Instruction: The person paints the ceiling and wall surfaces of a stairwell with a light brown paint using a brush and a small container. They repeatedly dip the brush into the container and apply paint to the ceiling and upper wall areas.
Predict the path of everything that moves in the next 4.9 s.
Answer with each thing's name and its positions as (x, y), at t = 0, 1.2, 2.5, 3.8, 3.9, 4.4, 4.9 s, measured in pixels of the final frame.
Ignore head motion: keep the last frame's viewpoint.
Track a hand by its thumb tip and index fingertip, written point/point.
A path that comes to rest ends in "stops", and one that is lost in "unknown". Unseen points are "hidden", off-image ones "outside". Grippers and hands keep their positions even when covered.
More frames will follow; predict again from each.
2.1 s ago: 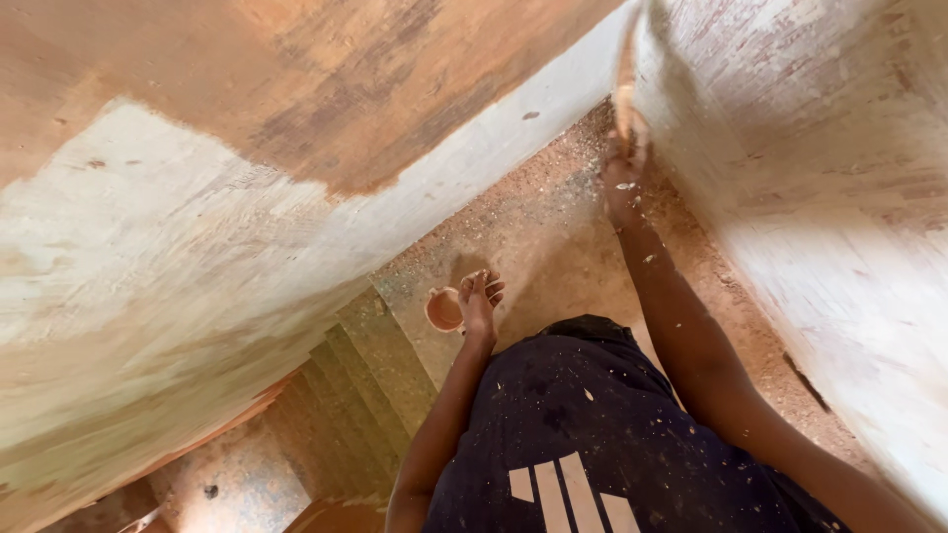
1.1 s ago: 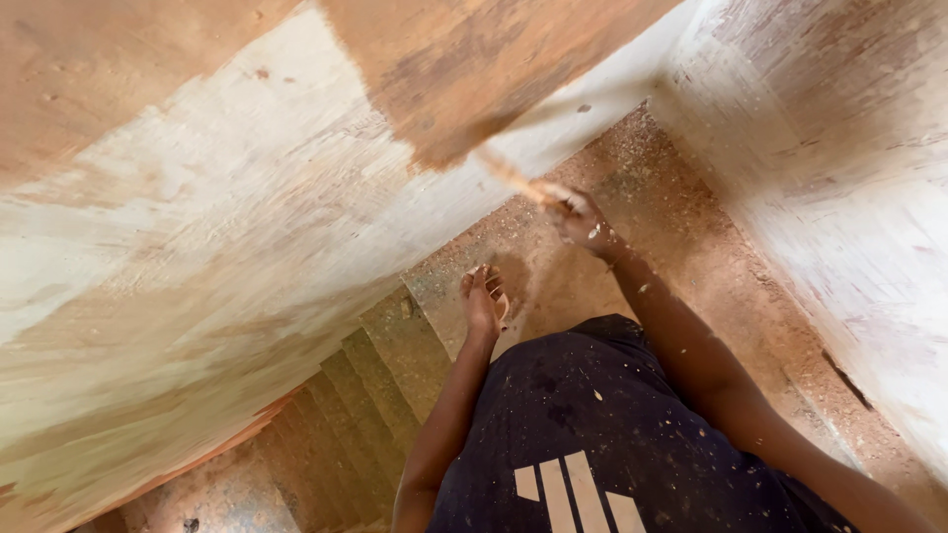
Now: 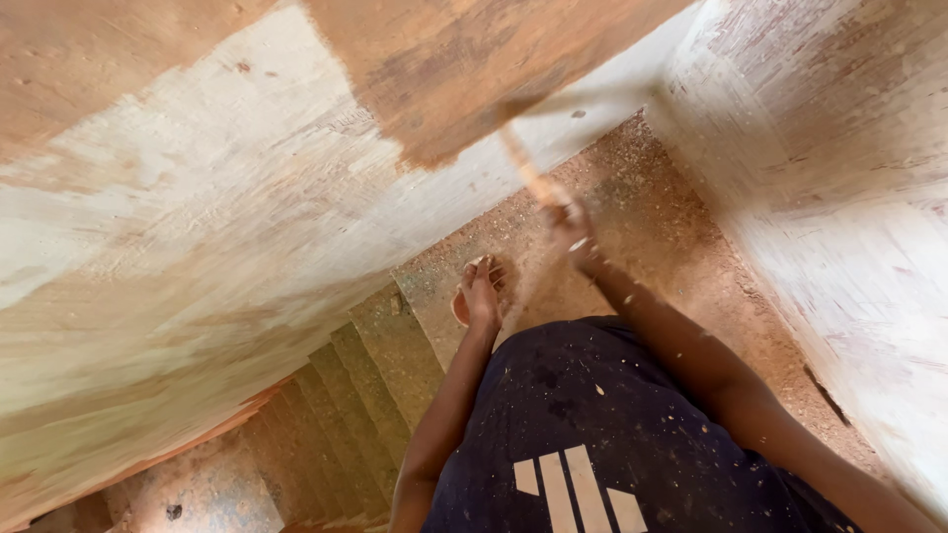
wooden-handled paintbrush: (529, 167) (608, 118) (464, 107) (453, 170) (428, 98) (466, 198) (437, 22)
left hand: (485, 255)/(493, 256) (486, 252)/(493, 254) (474, 261)/(482, 260) (453, 259)/(460, 256) stops
right hand: (535, 199)/(536, 182) (593, 166)/(595, 152) (497, 194)/(501, 153) (492, 220)/(478, 174) (475, 179)/(466, 131) (489, 225)/(485, 201) (464, 117)/(462, 65)

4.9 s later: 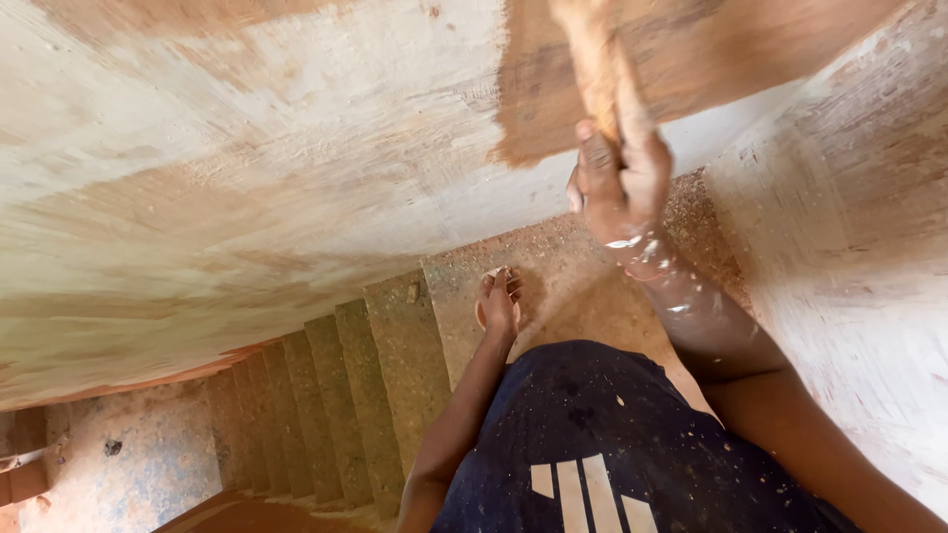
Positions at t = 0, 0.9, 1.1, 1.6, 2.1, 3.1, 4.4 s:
wooden-handled paintbrush: (591, 44) (534, 98) (535, 235) (589, 59) (540, 193) (533, 173) (601, 43)
right hand: (583, 136)/(601, 88) (556, 186)/(566, 142) (547, 250)/(549, 222) (580, 166)/(606, 113) (557, 236)/(567, 203) (552, 226)/(554, 185) (589, 120)/(621, 69)

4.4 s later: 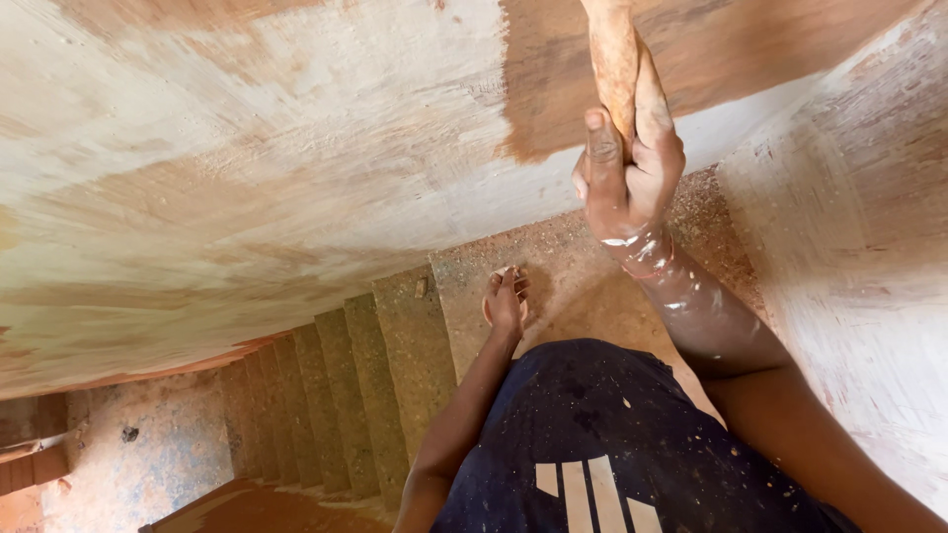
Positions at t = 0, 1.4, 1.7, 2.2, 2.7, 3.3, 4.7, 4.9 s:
wooden-handled paintbrush: (612, 37) (547, 234) (595, 85) (562, 168) (565, 223) (590, 163) (593, 180) (615, 163)
left hand: (509, 263)/(517, 263) (505, 265)/(510, 265) (514, 266)/(519, 270) (512, 260)/(516, 262) (514, 267)/(521, 270) (521, 260)/(525, 264) (609, 340)/(610, 321) (592, 319)/(589, 301)
right hand: (598, 117)/(633, 64) (562, 262)/(561, 242) (618, 189)/(590, 167) (587, 214)/(575, 222) (581, 226)/(572, 239) (610, 196)/(601, 202) (607, 218)/(612, 206) (625, 204)/(630, 187)

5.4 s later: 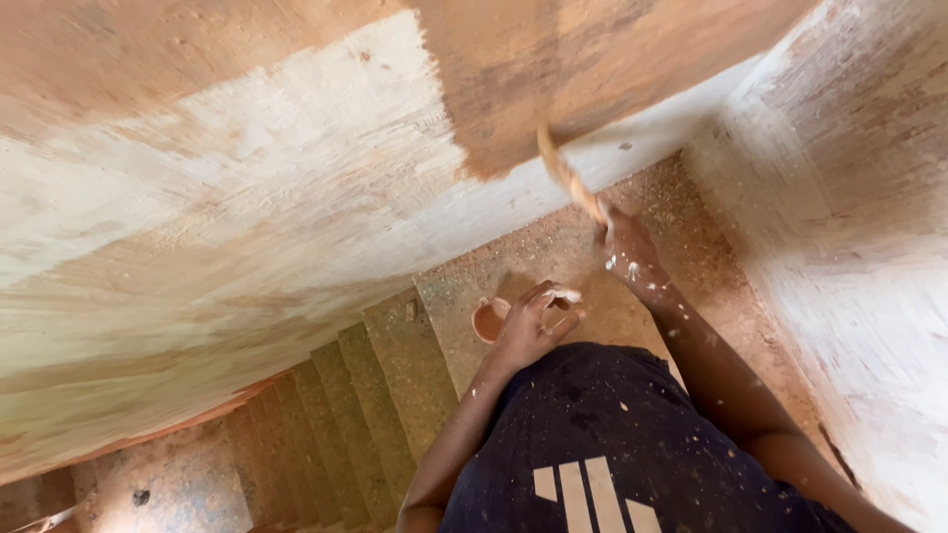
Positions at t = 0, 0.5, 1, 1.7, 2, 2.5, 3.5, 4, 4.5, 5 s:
wooden-handled paintbrush: (566, 176) (595, 78) (665, 55) (633, 73) (561, 184) (679, 86) (662, 149) (663, 152) (655, 142) (629, 151)
right hand: (606, 217)/(604, 183) (620, 173)/(633, 138) (657, 157)/(680, 119) (632, 172)/(648, 138) (591, 235)/(598, 220) (637, 177)/(652, 155) (621, 187)/(628, 187) (625, 182)/(635, 184) (643, 184)/(656, 186) (614, 182)/(631, 181)

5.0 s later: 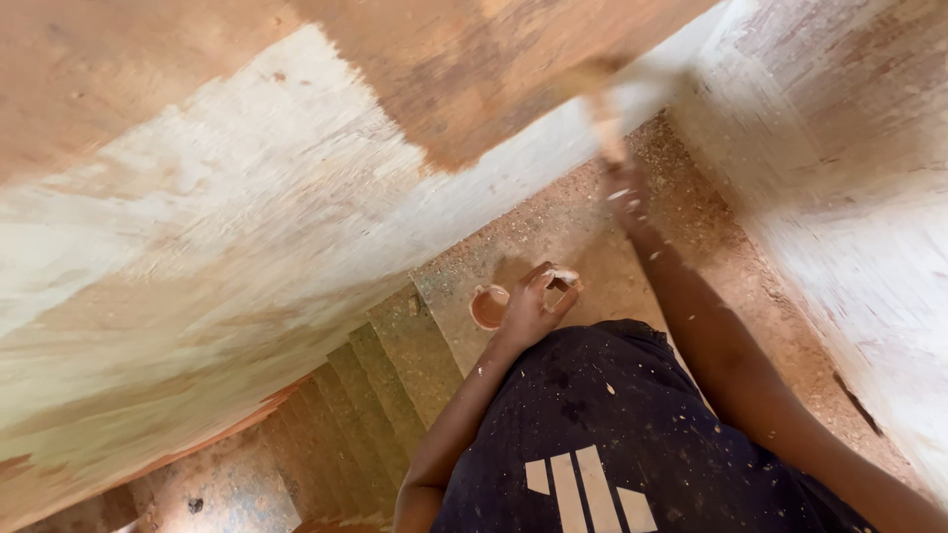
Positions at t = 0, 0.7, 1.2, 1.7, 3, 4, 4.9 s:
wooden-handled paintbrush: (603, 116) (617, 104) (624, 110) (580, 136) (545, 248) (503, 309) (510, 310)
left hand: (576, 291)/(572, 279) (509, 277)/(505, 271) (524, 265)/(522, 260) (529, 280)/(527, 274) (469, 334)/(464, 332) (265, 242)/(281, 245) (270, 212)/(289, 225)
right hand: (592, 150)/(610, 147) (598, 154)/(621, 151) (615, 145)/(643, 143) (578, 174)/(606, 164) (543, 261)/(564, 247) (503, 315)/(505, 302) (505, 315)/(500, 302)

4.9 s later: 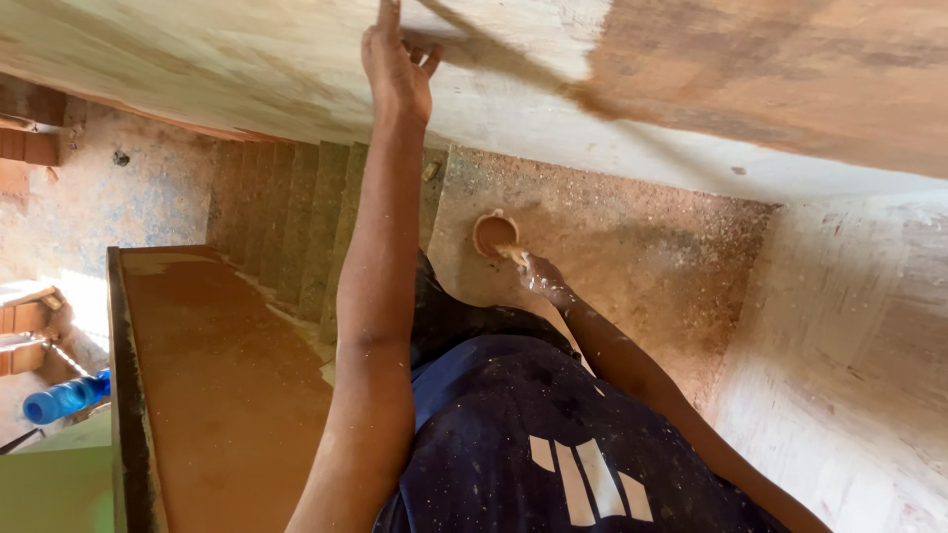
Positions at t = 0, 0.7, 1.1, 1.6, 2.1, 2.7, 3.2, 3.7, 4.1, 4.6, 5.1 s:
wooden-handled paintbrush: (514, 255) (502, 249) (480, 241) (501, 294) (493, 266) (497, 292) (452, 282) (418, 327) (386, 269) (376, 197) (396, 201)
left hand: outside/(397, 16) outside/(480, 22) outside/(467, 55) (452, 23)/(460, 85) (411, 108)/(425, 86) (392, 75)/(388, 43) (326, 159)/(326, 150) (273, 259)/(278, 254) (318, 235)/(338, 225) (356, 230)/(361, 234) (372, 229)/(378, 234)
right hand: (508, 256)/(512, 241) (495, 248)/(501, 241) (470, 234)/(477, 234) (495, 302)/(494, 294) (493, 320)/(478, 316) (476, 342)/(469, 328) (429, 345)/(424, 330) (388, 364)/(391, 348) (363, 287)/(361, 274) (326, 222)/(327, 215) (480, 295)/(490, 302)

